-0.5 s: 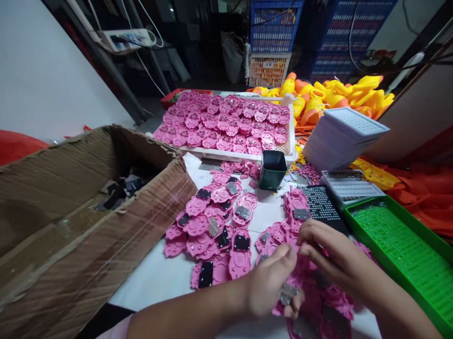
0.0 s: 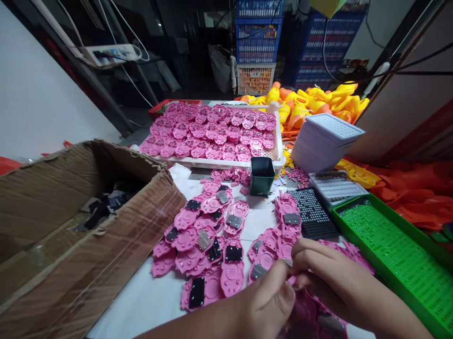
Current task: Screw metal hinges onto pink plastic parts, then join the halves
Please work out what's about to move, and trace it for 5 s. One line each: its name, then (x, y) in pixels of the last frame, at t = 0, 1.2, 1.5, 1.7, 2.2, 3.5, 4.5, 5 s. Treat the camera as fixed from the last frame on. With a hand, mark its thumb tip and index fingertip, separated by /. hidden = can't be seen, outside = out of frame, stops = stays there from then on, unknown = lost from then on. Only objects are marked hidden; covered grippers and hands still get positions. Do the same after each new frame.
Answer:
pink plastic shell with metal plate: (294, 294) (268, 296) (265, 293) (264, 270) (285, 266) (275, 295) (270, 298) (289, 296)
left hand: (294, 282)/(305, 291) (253, 261)/(311, 315) (256, 250)/(298, 283) (260, 233)/(284, 244) (272, 240)/(284, 231) (273, 248)/(273, 264) (270, 262)/(263, 266) (287, 302)/(298, 283)
right hand: (298, 273)/(298, 283) (235, 202)/(241, 202) (267, 214)/(272, 206) (302, 228)/(302, 210) (303, 238)/(299, 227) (285, 268)/(283, 259) (289, 304)/(280, 271) (298, 305)/(296, 285)

